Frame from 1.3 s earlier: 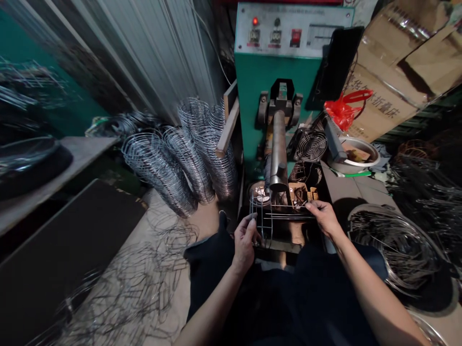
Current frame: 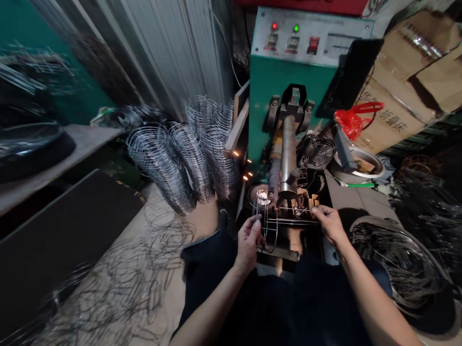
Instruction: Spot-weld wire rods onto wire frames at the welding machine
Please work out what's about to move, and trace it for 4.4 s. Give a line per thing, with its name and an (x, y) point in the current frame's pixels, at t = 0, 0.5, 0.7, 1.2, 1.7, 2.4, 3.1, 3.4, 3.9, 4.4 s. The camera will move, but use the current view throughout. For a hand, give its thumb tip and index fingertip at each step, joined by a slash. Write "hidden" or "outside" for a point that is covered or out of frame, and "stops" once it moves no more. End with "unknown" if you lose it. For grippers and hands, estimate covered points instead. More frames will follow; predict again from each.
wire basket frame: (267, 221) (274, 253) (269, 268) (260, 274) (275, 230) (269, 220) (273, 219) (274, 219) (273, 214) (275, 214)
left hand: (259, 221)/(261, 216) (251, 257)/(245, 226) (245, 265)/(242, 231) (264, 301)/(257, 279) (270, 248)/(262, 227) (269, 232)/(259, 213) (273, 232)/(262, 213) (273, 233)/(260, 214) (271, 224)/(259, 207) (272, 222)/(261, 205)
right hand: (311, 208)/(322, 220) (320, 236)/(317, 241) (312, 252)/(306, 240) (301, 261)/(306, 262) (308, 223)/(318, 231) (299, 208)/(312, 215) (310, 210)/(316, 216) (307, 215)/(311, 224) (301, 207)/(307, 216) (300, 204)/(307, 214)

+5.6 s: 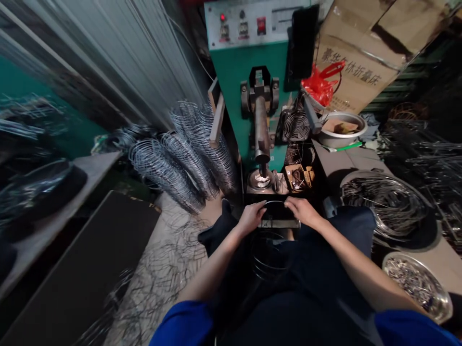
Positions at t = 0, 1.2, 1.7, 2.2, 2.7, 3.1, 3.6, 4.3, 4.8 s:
wire basket frame: (273, 240) (278, 237) (278, 231) (278, 229) (279, 229) (281, 230) (280, 228) (281, 224) (279, 218)
left hand: (266, 208)/(268, 202) (255, 189)/(256, 193) (251, 184)/(255, 185) (251, 184)/(255, 186) (251, 183)/(255, 187) (251, 183)/(255, 187) (252, 184)/(256, 187) (264, 233)/(265, 229) (267, 227)/(264, 220)
right hand: (285, 203)/(285, 209) (276, 186)/(276, 189) (274, 179)/(275, 182) (274, 179)/(273, 181) (274, 178)/(275, 183) (273, 179)/(273, 182) (281, 186)/(289, 193) (316, 200)/(311, 188) (384, 270)/(395, 279)

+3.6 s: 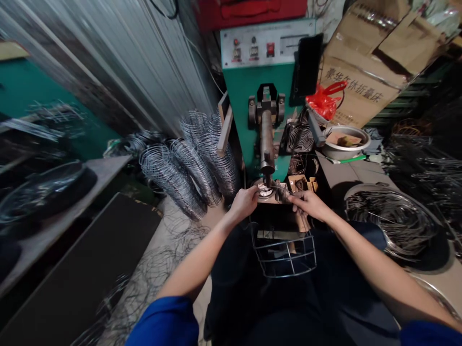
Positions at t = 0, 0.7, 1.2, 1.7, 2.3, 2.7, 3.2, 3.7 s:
wire basket frame: (283, 240) (284, 236) (282, 230) (264, 217) (260, 210) (256, 205) (251, 199) (250, 197)
small metal hook: hidden hidden hidden (398, 251) (279, 206) (273, 199) (271, 195) (269, 191)
left hand: (256, 194)/(260, 197) (266, 244)/(268, 241) (270, 239)/(267, 231) (263, 232)/(250, 221) (260, 226)/(247, 214) (259, 220)/(244, 210) (256, 215)/(241, 207) (254, 211)/(239, 202)
right hand: (285, 197)/(293, 205) (321, 213)/(316, 201) (394, 294)/(406, 305) (398, 246)/(403, 250) (284, 209)/(278, 209) (281, 204)/(272, 201) (273, 198)/(270, 198) (271, 195)/(267, 195)

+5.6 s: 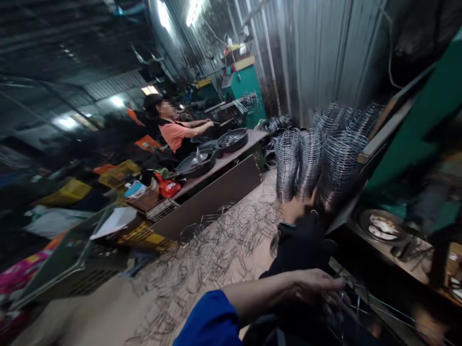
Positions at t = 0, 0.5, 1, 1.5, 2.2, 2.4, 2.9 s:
wire basket frame: (354, 303) (362, 301) (369, 302) (390, 270) (391, 241) (388, 233) (386, 226)
small metal hook: hidden hidden outside (457, 305) (448, 257) (444, 248) (439, 240)
left hand: (341, 285)/(346, 305) outside/(362, 340) (367, 306)/(359, 295) (374, 262)/(366, 253) (371, 237)/(362, 230) (370, 231)/(362, 225) (366, 225)/(359, 220)

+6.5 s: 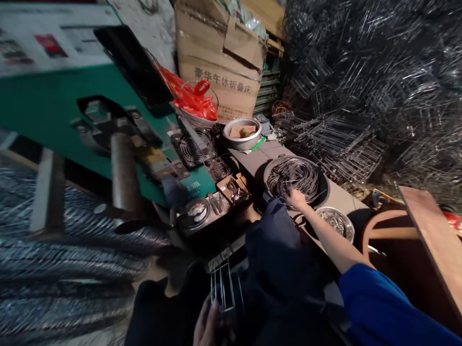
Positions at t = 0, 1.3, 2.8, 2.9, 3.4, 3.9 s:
wire basket frame: hidden (162, 284) (148, 289) (156, 281) (159, 272) (167, 261)
U-shaped wire rod: hidden hidden (225, 213) (222, 221) (201, 241) (190, 241)

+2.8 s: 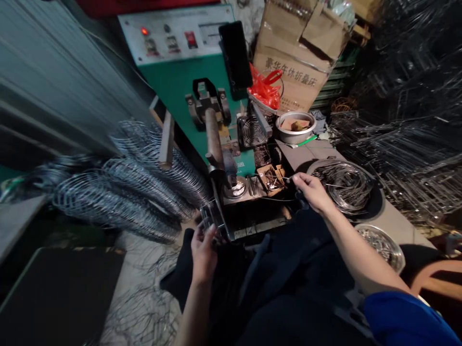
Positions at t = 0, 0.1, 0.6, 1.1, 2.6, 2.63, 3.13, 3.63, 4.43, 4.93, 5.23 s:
wire basket frame: (212, 221) (218, 218) (220, 213) (225, 208) (221, 193) (221, 193) (225, 197) (229, 194) (218, 219) (224, 212) (224, 208)
U-shaped wire rod: (278, 187) (272, 193) (250, 204) (242, 201) (241, 188) (240, 188) (247, 187) (252, 187) (244, 209) (248, 202) (248, 198)
U-shaped wire rod: hidden hidden hidden hidden hidden hidden hidden (336, 182) (255, 187) (250, 195) (251, 192)
left hand: (216, 225)/(212, 220) (219, 224)/(215, 217) (219, 222)/(215, 212) (224, 213)/(219, 206) (221, 196)/(218, 192) (221, 196)/(218, 192) (231, 201)/(222, 194) (235, 200)/(227, 196) (226, 230)/(216, 219) (229, 223)/(220, 214) (230, 218)/(221, 210)
right hand: (300, 176)/(300, 185) (291, 181)/(293, 190) (263, 194)/(276, 201) (252, 193)/(266, 198) (248, 180)/(262, 183) (248, 180)/(262, 183) (318, 184)/(322, 182) (326, 183)/(329, 185) (268, 177)/(275, 184) (261, 187)/(274, 192) (261, 183)/(274, 188)

